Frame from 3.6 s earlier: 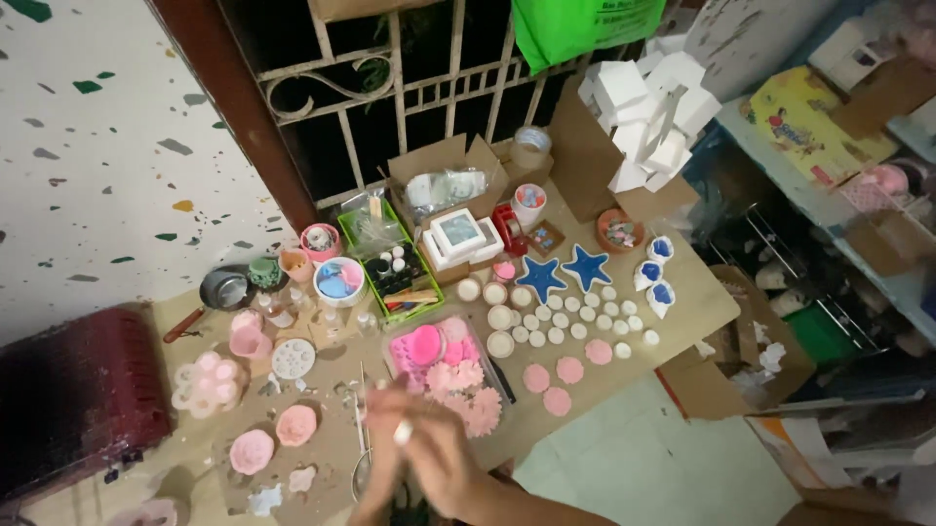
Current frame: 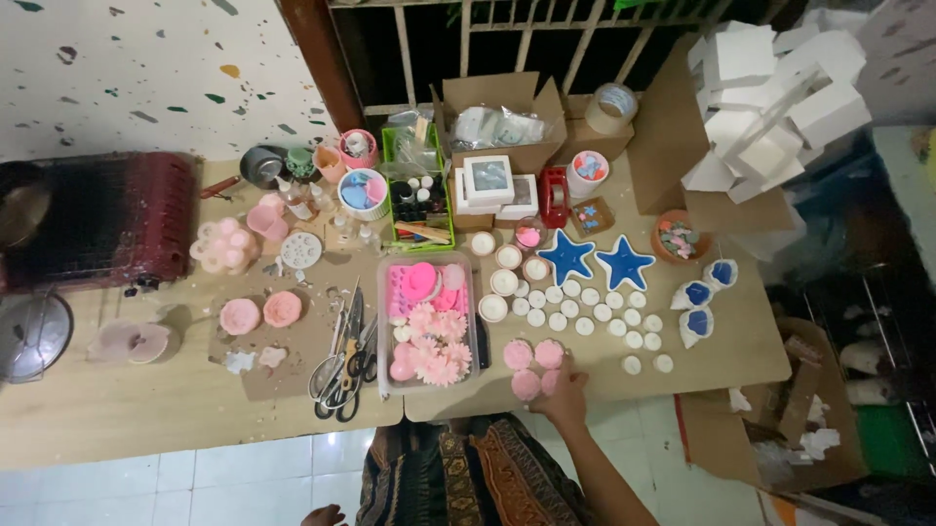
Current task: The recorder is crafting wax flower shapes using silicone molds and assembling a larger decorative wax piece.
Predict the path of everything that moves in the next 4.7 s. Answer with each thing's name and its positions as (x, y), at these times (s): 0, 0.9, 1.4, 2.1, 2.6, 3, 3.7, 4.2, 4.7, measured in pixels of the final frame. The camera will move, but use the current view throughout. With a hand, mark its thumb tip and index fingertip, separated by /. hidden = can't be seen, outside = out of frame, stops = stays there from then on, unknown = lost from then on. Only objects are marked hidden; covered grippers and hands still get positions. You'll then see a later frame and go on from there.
translucent flower-shaped multi-cavity silicone mold: (224, 245) (224, 245) (224, 245) (224, 245) (224, 245) (224, 245) (224, 245) (225, 225) outside
small pale pink silicone mold: (272, 357) (272, 357) (272, 357) (272, 357) (287, 350) (360, 274) (331, 265) stops
left hand: (342, 494)/(344, 502) (327, 456)/(330, 458) (411, 347)/(438, 336) (133, 419)/(127, 412) (64, 435)/(68, 425) (60, 451)/(69, 442) (63, 434)/(71, 424) (79, 479)/(89, 470) (58, 314)/(95, 293)
right hand: (527, 409)/(571, 350) (492, 382)/(497, 331) (408, 367)/(394, 341) (337, 327)/(343, 322) (319, 350)/(328, 346) (381, 284)/(389, 286) (267, 248)/(282, 241) (255, 224)/(276, 217) (116, 266)/(139, 243)

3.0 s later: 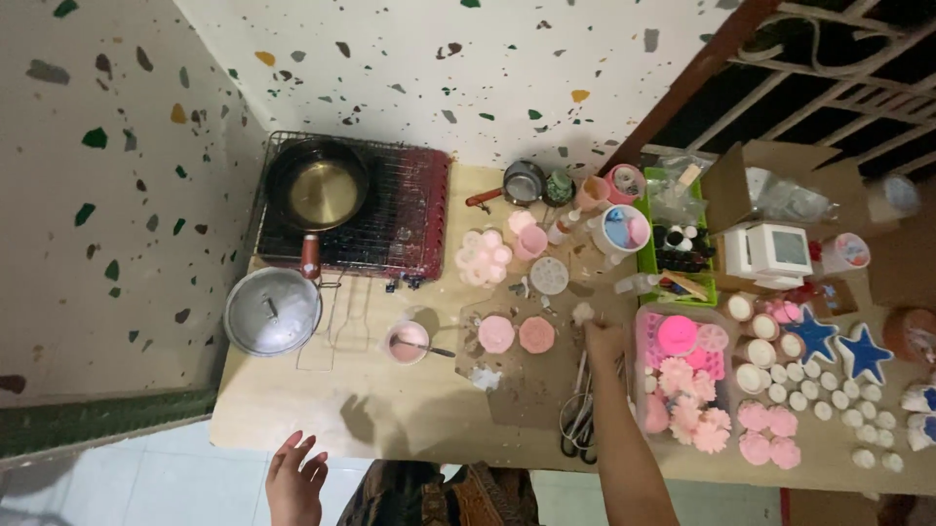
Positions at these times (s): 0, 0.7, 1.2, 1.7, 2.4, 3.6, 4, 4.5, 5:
translucent flower-shaped multi-cavity silicone mold: (483, 257) (483, 257) (472, 243) (431, 277) (415, 311) (449, 328) (470, 346) (483, 349) (489, 339)
small pale pink silicone mold: (582, 313) (562, 300) (562, 300) (562, 300) hidden hidden hidden hidden hidden
left hand: (301, 446)/(298, 436) (311, 430)/(308, 418) (280, 469)/(281, 460) (438, 335)/(443, 312) (458, 339)/(443, 301) (466, 349)/(462, 315) (487, 386)/(466, 315) (484, 387)/(484, 328) (489, 375)/(487, 326)
right hand: (586, 323)/(587, 325) (492, 270)/(503, 264) (474, 241)/(491, 237) (484, 293)/(489, 269) (508, 325)/(502, 301) (518, 359)/(508, 320) (517, 356)/(520, 313) (536, 351)/(526, 315) (532, 359)/(530, 320)

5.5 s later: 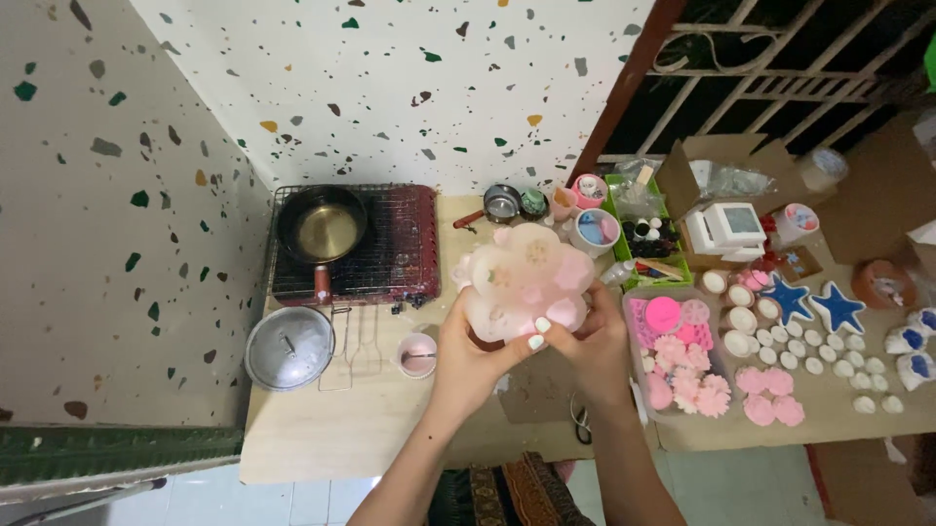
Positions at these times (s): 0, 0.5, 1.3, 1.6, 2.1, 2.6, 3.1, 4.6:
translucent flower-shaped multi-cavity silicone mold: (524, 282) (523, 287) (513, 279) (536, 281) (624, 295) (675, 305) (683, 302) (699, 301)
long wooden skewer: hidden hidden hidden hidden (779, 436) (804, 475) (812, 470) (891, 466)
left hand: (540, 339)/(513, 293) (531, 339)/(516, 294) (519, 322)/(511, 293) (551, 329)/(539, 283) (640, 351)/(628, 304) (690, 359)/(679, 311) stops
right hand: (541, 323)/(564, 278) (553, 320)/(557, 284) (598, 353)/(601, 359) (669, 319)/(685, 317) (674, 369)/(714, 372) (719, 362)/(770, 385) (737, 353)/(784, 375) (762, 378)/(803, 379)

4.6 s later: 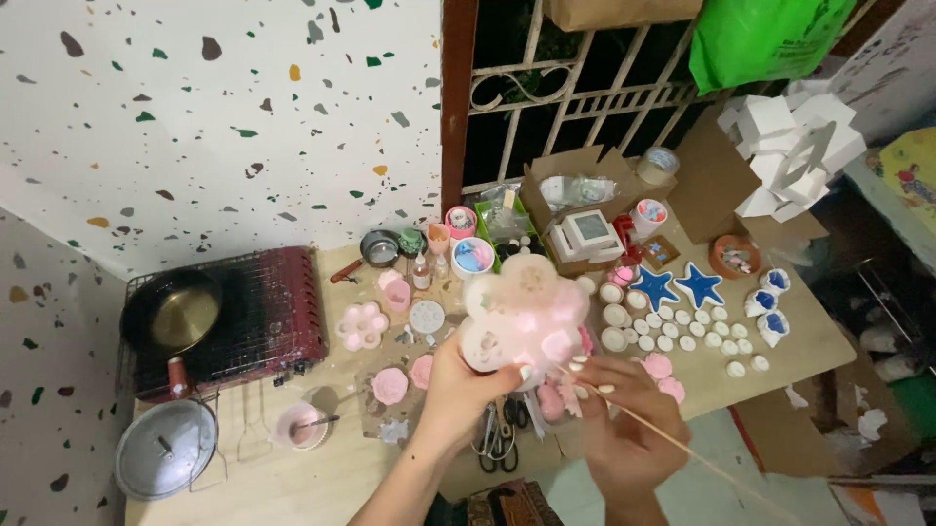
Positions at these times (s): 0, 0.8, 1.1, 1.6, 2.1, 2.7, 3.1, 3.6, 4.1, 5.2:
translucent flower-shaped multi-cavity silicone mold: (524, 317) (547, 318) (552, 317) (530, 303) (532, 305) (524, 301) (511, 295) (529, 294) (530, 295) (536, 292)
long wooden skewer: (673, 441) (679, 447) (660, 443) (702, 425) (721, 447) (638, 454) (726, 417) (619, 280) stops
left hand: (522, 371)/(515, 326) (535, 382)/(536, 340) (541, 381)/(544, 342) (522, 347)/(518, 312) (529, 352)/(525, 318) (532, 355)/(524, 319) (517, 337)/(506, 305) (516, 330)/(509, 306) (513, 335)/(511, 310) (508, 330)/(515, 310)
right hand: (573, 381)/(598, 376) (561, 374)/(573, 372) (566, 364)/(589, 370) (567, 359)/(586, 359) (567, 364)/(588, 364) (563, 352)/(586, 360) (582, 356)/(595, 352) (543, 330)/(542, 324) (558, 331)/(554, 321) (559, 339)/(555, 333)

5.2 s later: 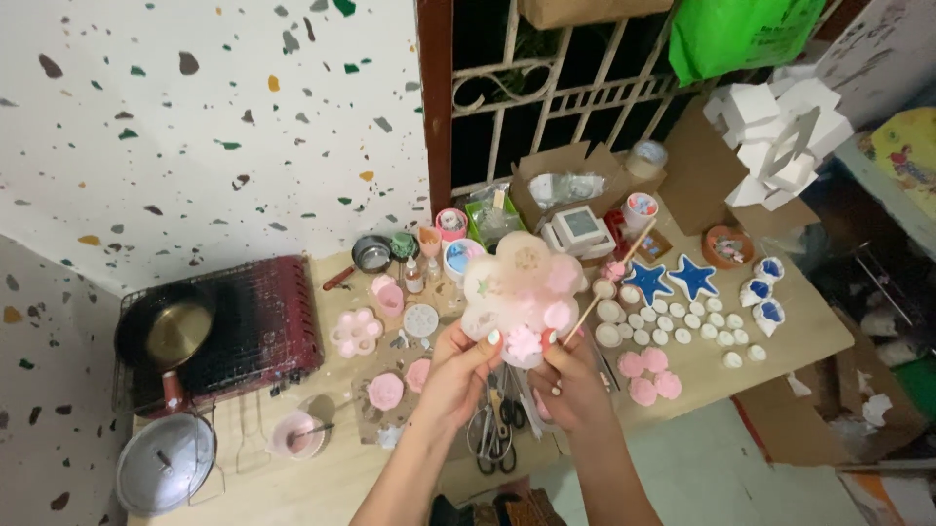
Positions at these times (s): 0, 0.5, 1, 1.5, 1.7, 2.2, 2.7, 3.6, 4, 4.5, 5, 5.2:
translucent flower-shaped multi-cavity silicone mold: (522, 295) (549, 295) (567, 294) (562, 311) (561, 318) (569, 332) (593, 333) (698, 292) (719, 265) (718, 263) stops
long wooden skewer: (608, 283) (648, 292) (656, 312) (557, 438) (564, 475) (588, 496) (762, 334) (779, 250) (785, 221) (787, 231) (799, 220) (783, 214)
small pink wax succulent: (522, 346) (545, 342) (558, 340) (562, 357) (559, 368) (575, 384) (663, 333) hidden hidden hidden hidden hidden
left hand: (495, 334)/(502, 314) (528, 330)/(515, 291) (544, 324)/(516, 285) (539, 346)/(508, 300) (540, 349)/(513, 313) (547, 363)/(528, 331) (574, 362)/(547, 333) (700, 323)/(680, 297) (718, 291)/(703, 268) (746, 285)/(715, 263) (739, 278)/(714, 264) (744, 273)/(717, 257)
right hand: (548, 341)/(543, 334) (570, 336)/(565, 346) (573, 341)/(590, 309) (582, 370)/(566, 343) (579, 387)/(561, 364) (592, 404)/(588, 385) (670, 346)/(666, 320) (713, 306)/(712, 301) (767, 277)/(734, 280) (753, 287)/(737, 285) (758, 294)/(743, 286) (749, 293)/(738, 288)

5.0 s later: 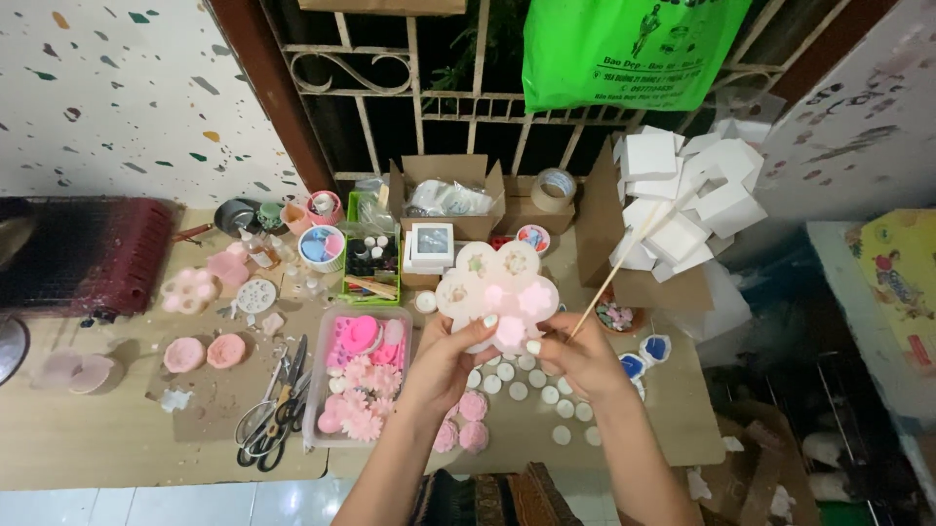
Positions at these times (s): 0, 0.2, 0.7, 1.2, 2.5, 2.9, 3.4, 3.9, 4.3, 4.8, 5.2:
translucent flower-shaped multi-cavity silicone mold: (496, 297) (496, 295) (489, 291) (492, 289) (497, 310) (503, 316) (511, 309) (514, 315) (512, 316) (510, 315) (494, 291)
long wooden skewer: (610, 278) (600, 267) (569, 280) (607, 284) (618, 288) (616, 272) (625, 290) (631, 280) (618, 267) (609, 264) (664, 341)
left hand: (488, 323)/(489, 300) (488, 318)/(484, 293) (479, 317)/(474, 297) (504, 337)/(479, 283) (500, 343)/(493, 311) (498, 349)/(500, 333) (523, 359)/(510, 323) (514, 373)/(512, 334) (514, 375)/(511, 337) (510, 376)/(509, 335) (487, 323)/(488, 303)
right hand: (535, 349)/(527, 335) (533, 345)/(525, 336) (524, 344)/(507, 326) (520, 315)/(519, 313) (518, 339)/(521, 309) (536, 346)/(532, 312) (533, 337)/(539, 306) (532, 340)/(533, 312) (538, 335)/(540, 299) (538, 333)/(529, 302) (556, 321)/(575, 296)

